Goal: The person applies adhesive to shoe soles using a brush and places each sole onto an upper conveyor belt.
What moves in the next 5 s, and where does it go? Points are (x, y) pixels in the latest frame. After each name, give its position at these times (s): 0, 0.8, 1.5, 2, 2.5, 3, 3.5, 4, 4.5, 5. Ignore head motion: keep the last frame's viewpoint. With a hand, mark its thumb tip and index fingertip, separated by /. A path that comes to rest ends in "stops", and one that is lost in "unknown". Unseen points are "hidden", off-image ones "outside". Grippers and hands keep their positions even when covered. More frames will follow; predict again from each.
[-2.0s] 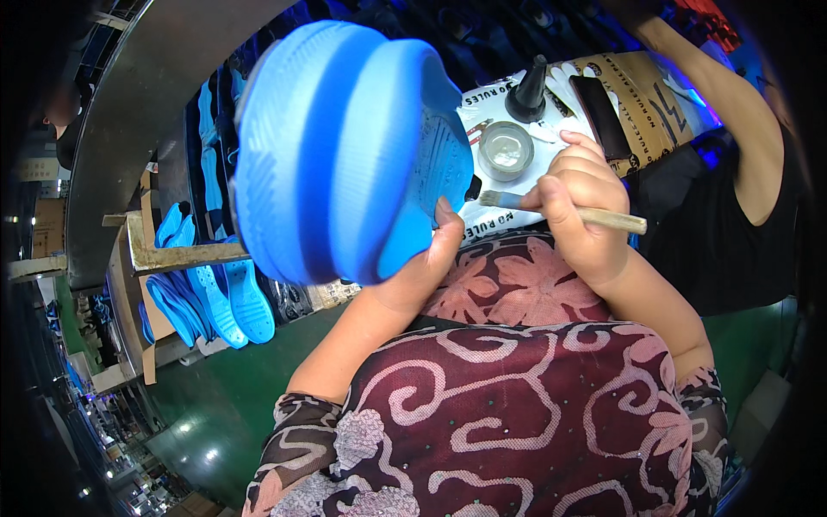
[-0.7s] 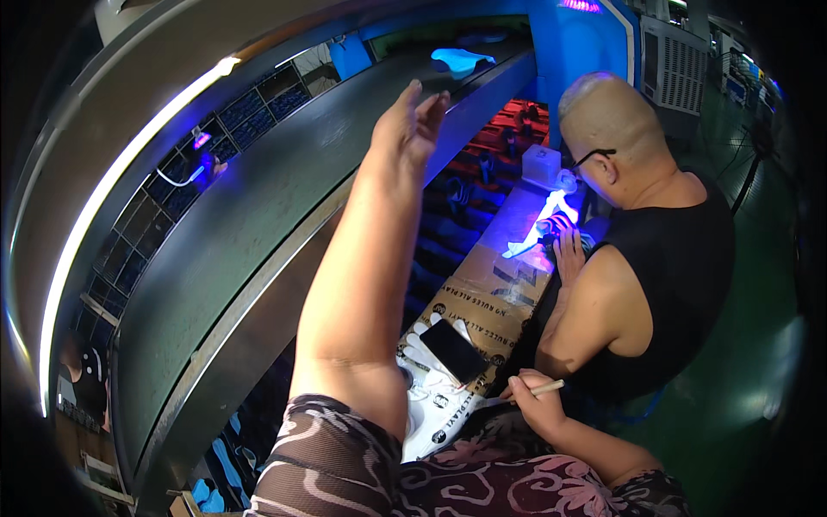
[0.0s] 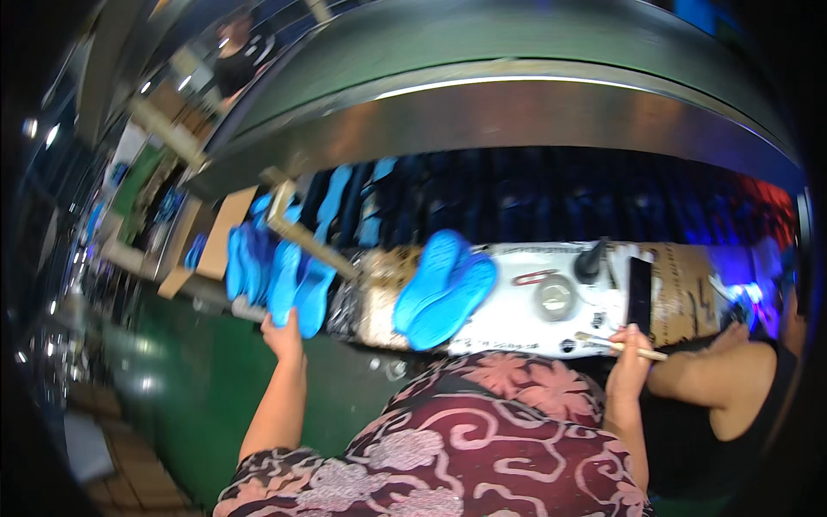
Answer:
wooden-handled brush: (622, 346) (597, 339) (593, 345) (588, 348) (587, 348) (590, 346) (595, 355) (607, 331) (568, 301) (600, 316)
stack of blue soles: (300, 287) (281, 284) (304, 324) (356, 307) (366, 285) (378, 284) stops
blue shoe sole: hidden (272, 282) (286, 331) (340, 309) (353, 283) (357, 279) (357, 279) (355, 289) (413, 281) (471, 245)
left hand: (292, 311)/(267, 315) (262, 309)/(265, 309) (298, 370)/(298, 358) (338, 354)/(334, 337) (360, 329)/(357, 324) (420, 263)/(406, 237) (431, 291)/(428, 279) (337, 311)/(330, 306) (394, 317)/(397, 297) (471, 298)/(459, 271)
right hand: (634, 328)/(616, 341) (611, 317)/(595, 333) (605, 323)/(590, 339) (600, 326)/(581, 343) (598, 325)/(579, 342) (602, 323)/(582, 340) (608, 334)/(588, 349) (613, 310)/(597, 321) (558, 291)/(564, 299) (613, 294)/(592, 306)

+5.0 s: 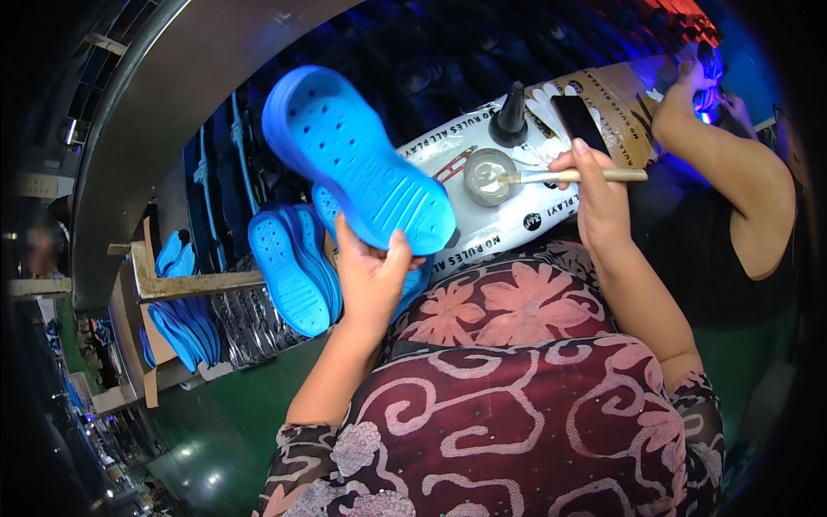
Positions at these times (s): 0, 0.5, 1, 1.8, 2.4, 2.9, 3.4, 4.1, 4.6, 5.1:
wooden-handled brush: (571, 176) (540, 230) (540, 226) (542, 249) (572, 248) (627, 228) (663, 223) (605, 227) (608, 215) (565, 236)
blue shoe sole: (358, 165) (369, 150) (370, 155) (378, 164) (446, 189) (497, 102) hidden hidden hidden hidden
blue shoe sole: hidden hidden hidden hidden hidden hidden hidden (358, 242) (321, 233) (360, 142)
left hand: (398, 228)/(367, 202) (423, 239)/(376, 199) (422, 243)/(372, 207) (428, 246)/(378, 217) (420, 247)/(400, 222) (435, 248)/(399, 146) unknown
right hand: (576, 143)/(553, 167) (513, 210)/(517, 229) (510, 204)/(520, 222) (511, 235)/(526, 239) (514, 223)/(523, 236) (628, 199)/(608, 219) (667, 204)/(650, 218) (604, 205)/(588, 222) (621, 183)/(595, 209) (544, 218)/(540, 235)

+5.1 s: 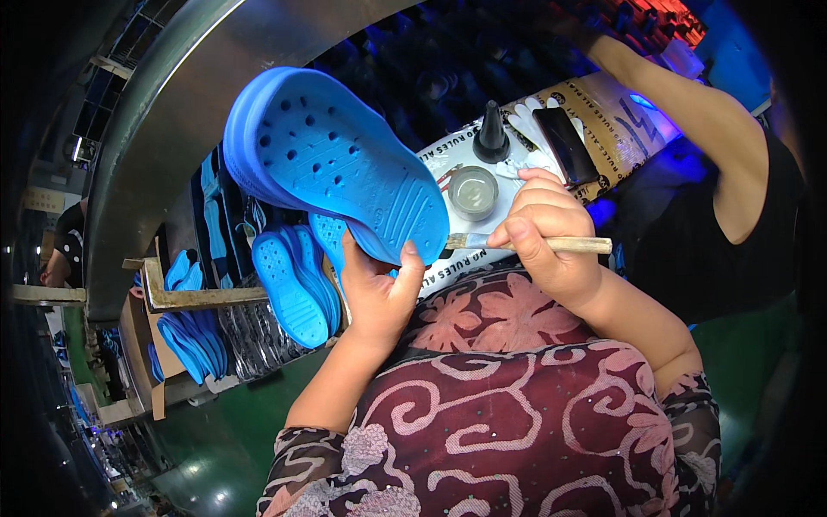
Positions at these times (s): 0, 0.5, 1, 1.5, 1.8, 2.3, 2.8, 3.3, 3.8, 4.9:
wooden-handled brush: (527, 243) (515, 251) (524, 247) (518, 246) (526, 246) (598, 229) (644, 232) (621, 226) (586, 198) (533, 189)
blue shoe sole: (342, 168) (336, 166) (317, 190) (309, 187) (303, 178) (286, 139) hidden hidden hidden hidden
blue shoe sole: hidden hidden hidden hidden hidden hidden hidden hidden (291, 284) (297, 218)
left hand: (411, 242)/(373, 212) (413, 250)/(368, 213) (413, 248)/(384, 221) (412, 245)/(378, 223) (408, 244)/(368, 215) (391, 224)/(327, 183) unknown
right hand: (504, 227)/(505, 243) (485, 237)/(498, 250) (497, 239)/(506, 249) (504, 224)/(503, 246) (509, 221)/(507, 248) (591, 195)/(568, 223) (652, 206)/(634, 227) (625, 205)/(608, 220) (588, 172)/(571, 194) (537, 156)/(516, 184)

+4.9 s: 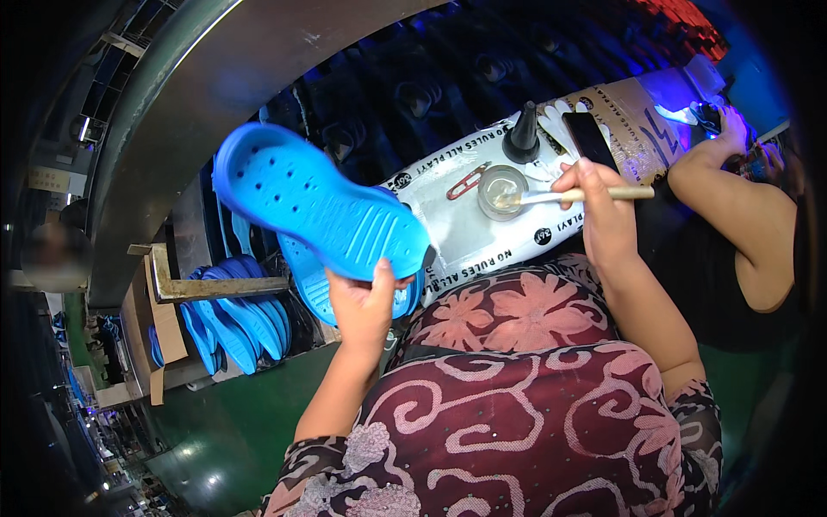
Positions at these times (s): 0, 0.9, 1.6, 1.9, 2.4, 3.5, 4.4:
wooden-handled brush: (572, 195) (532, 243) (527, 191) (550, 181) (555, 219) (540, 233) (537, 248)
blue shoe sole: (323, 207) (347, 170) (348, 194) (344, 188) (346, 171) (355, 164) (354, 165)
left hand: (385, 261)/(359, 238) (423, 257)/(397, 231) (405, 254)/(377, 231) (402, 249)/(376, 229) (418, 244)/(391, 221) (432, 248)/(412, 225) (432, 251)/(423, 232)
right hand: (580, 163)/(555, 189) (506, 224)/(515, 241) (514, 182)/(522, 187) (528, 168)/(536, 181) (545, 191)/(534, 215) (519, 211)/(519, 230) (517, 235)/(523, 243)

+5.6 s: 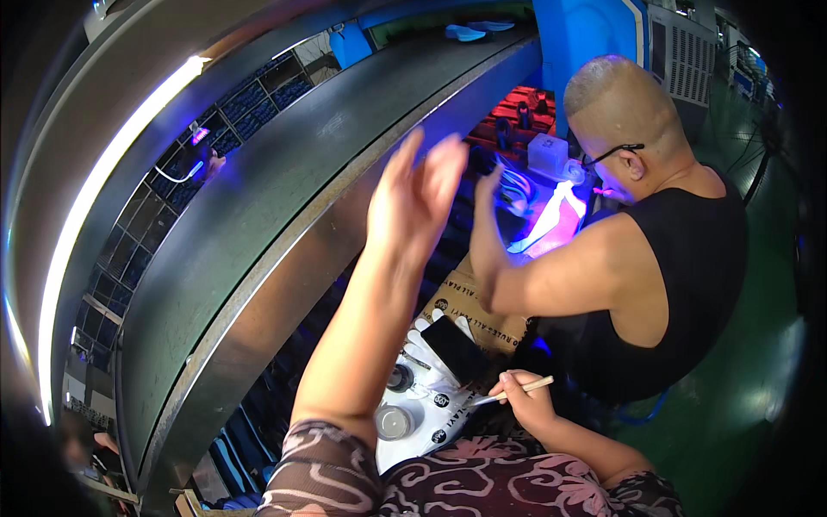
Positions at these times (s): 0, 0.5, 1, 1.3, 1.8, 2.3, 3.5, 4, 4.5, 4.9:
wooden-handled brush: (510, 392) (454, 413) (438, 427) (428, 432) (398, 456) (384, 478) (383, 483) (380, 480) (424, 455) (499, 411)
blue shoe sole: hidden (333, 482) (333, 482) (336, 482) (281, 473) (279, 457) (266, 474) (265, 478) (239, 468) (443, 208)
left hand: (402, 151)/(424, 142) (328, 504)/(309, 494) (333, 503)/(327, 502) (348, 496)/(338, 491) (334, 490)/(321, 477) (343, 485)/(326, 472) (338, 483)/(324, 475) (339, 484)/(323, 475) (317, 482)/(289, 461) (393, 249)/(415, 235)
right hand: (503, 376)/(495, 394) (447, 396)/(445, 414) (428, 408)/(432, 425) (418, 415)/(422, 431) (382, 444)/(391, 457) (366, 474)/(380, 478) (368, 477)/(377, 481) (365, 475)/(376, 481) (408, 441)/(413, 454) (488, 397)/(484, 414)

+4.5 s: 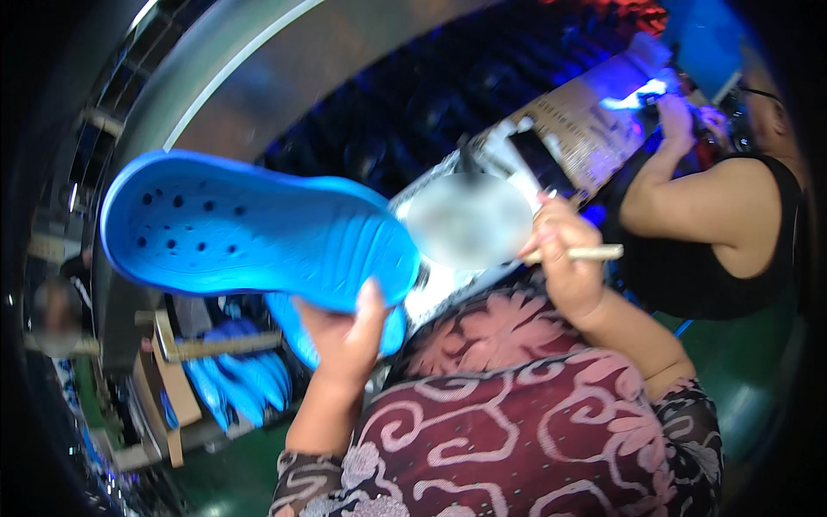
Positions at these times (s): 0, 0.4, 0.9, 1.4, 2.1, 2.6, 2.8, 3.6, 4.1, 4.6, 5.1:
wooden-handled brush: (556, 255) (613, 238) (604, 233) (538, 234) (493, 272) (491, 269) (480, 279) (488, 284) (484, 282) (483, 279) (576, 255)
blue shoe sole: (261, 235) (649, 5) hidden hidden hidden hidden hidden hidden hidden hidden hidden
blue shoe sole: (289, 330) (295, 327) (298, 325) (299, 324) (319, 256) (325, 238) (325, 238) (325, 235) (314, 248) (312, 255) (363, 201)
left hand: (375, 281)/(337, 241) outside/(617, 7) (479, 90)/(491, 104) (314, 348)/(293, 340) (379, 301)/(353, 280) (386, 297)/(359, 273) (387, 299)/(361, 273) (394, 297)/(366, 274) (397, 295)/(381, 279) (393, 290)/(378, 270) (384, 286)/(376, 226)
right hand: (545, 226)/(533, 253) (609, 216)/(596, 236) (606, 210)/(591, 230) (530, 216)/(518, 237) (475, 253)/(477, 273) (467, 259)/(477, 273) (457, 271)/(471, 280) (464, 281)/(475, 285) (468, 274)/(472, 284) (471, 264)/(474, 279) (574, 219)/(557, 243)

